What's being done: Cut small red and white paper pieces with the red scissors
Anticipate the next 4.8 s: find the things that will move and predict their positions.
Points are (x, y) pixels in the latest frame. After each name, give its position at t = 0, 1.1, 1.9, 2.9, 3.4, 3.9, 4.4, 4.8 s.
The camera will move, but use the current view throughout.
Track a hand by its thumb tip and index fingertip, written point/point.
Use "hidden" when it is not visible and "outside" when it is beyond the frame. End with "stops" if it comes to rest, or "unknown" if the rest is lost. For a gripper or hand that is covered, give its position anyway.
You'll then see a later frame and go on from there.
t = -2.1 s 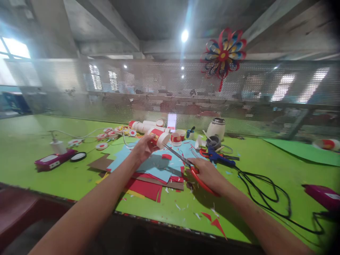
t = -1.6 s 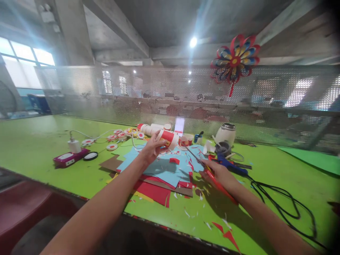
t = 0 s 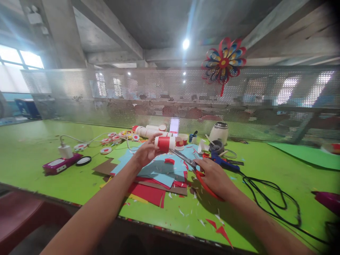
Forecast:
left hand: (160, 148)/(162, 134) (162, 145)/(162, 135) (162, 140)/(163, 137) (162, 145)/(165, 138) (163, 145)/(165, 138) (165, 145)/(168, 137) (167, 147)/(169, 138) (168, 149)/(171, 138)
right hand: (199, 172)/(193, 162) (196, 171)/(192, 164) (188, 175)/(187, 172) (188, 174)/(188, 177) (189, 175)/(190, 178) (188, 174)/(187, 175) (188, 174)/(186, 173) (188, 174)/(187, 177)

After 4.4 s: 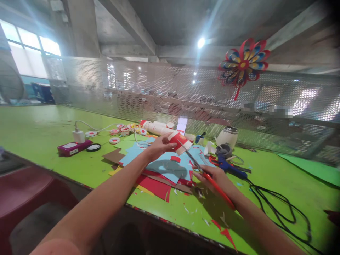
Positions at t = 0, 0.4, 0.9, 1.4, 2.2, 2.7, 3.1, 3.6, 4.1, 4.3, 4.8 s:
red-handled scissors: (204, 174) (205, 174) (205, 173) (207, 175) (208, 176) (210, 170) (208, 171) (207, 172) (206, 172) stops
red and white paper cup: (180, 142) (181, 142) (181, 143) (183, 144) (184, 146) (172, 133) (172, 134) (177, 139) (177, 140) (179, 142) (183, 142)
left hand: (177, 144)/(179, 135) (178, 145)/(181, 136) (181, 147)/(184, 137) (181, 149)/(184, 143) (178, 145)/(184, 140) (169, 135)/(166, 129) (173, 139)/(167, 129) (176, 142)/(175, 136) (176, 142)/(174, 136) (177, 145)/(175, 136) (181, 145)/(180, 138)
right hand: (195, 173)/(193, 171) (196, 173)/(194, 176) (195, 173)/(192, 170) (197, 173)/(194, 171) (197, 175)/(195, 175) (204, 170)/(200, 167) (202, 171)/(197, 166) (202, 171)/(196, 168) (204, 171)/(198, 167) (205, 171)/(197, 167) (207, 171)/(200, 162)

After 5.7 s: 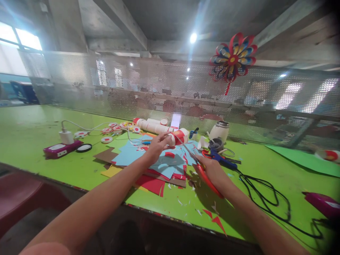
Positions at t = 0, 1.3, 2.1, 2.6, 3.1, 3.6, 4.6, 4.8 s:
left hand: (173, 137)/(173, 134) (174, 142)/(172, 135) (174, 140)/(171, 138) (174, 140)/(171, 137) (175, 141)/(172, 138) stops
right hand: (196, 163)/(190, 157) (193, 166)/(189, 165) stops

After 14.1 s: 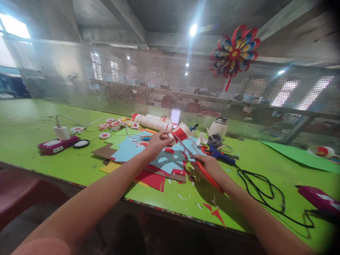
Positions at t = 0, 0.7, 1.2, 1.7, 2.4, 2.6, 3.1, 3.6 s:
red and white paper cup: (180, 134) (169, 138) (171, 137) (169, 135) (159, 132) (164, 134) (160, 130) (156, 132)
left hand: (176, 139)/(172, 134) (173, 138)/(169, 132) (176, 141)/(172, 133) (174, 138)/(171, 129) (160, 128)/(158, 128) (166, 131)/(163, 127) (161, 126)/(160, 127) (158, 127)/(157, 128)
right hand: (193, 162)/(189, 160) (194, 161)/(190, 158) (192, 161)/(188, 159) (192, 161)/(188, 158) (192, 161)/(193, 157) (193, 160)/(193, 155) (193, 163)/(196, 158) (203, 167)/(201, 159)

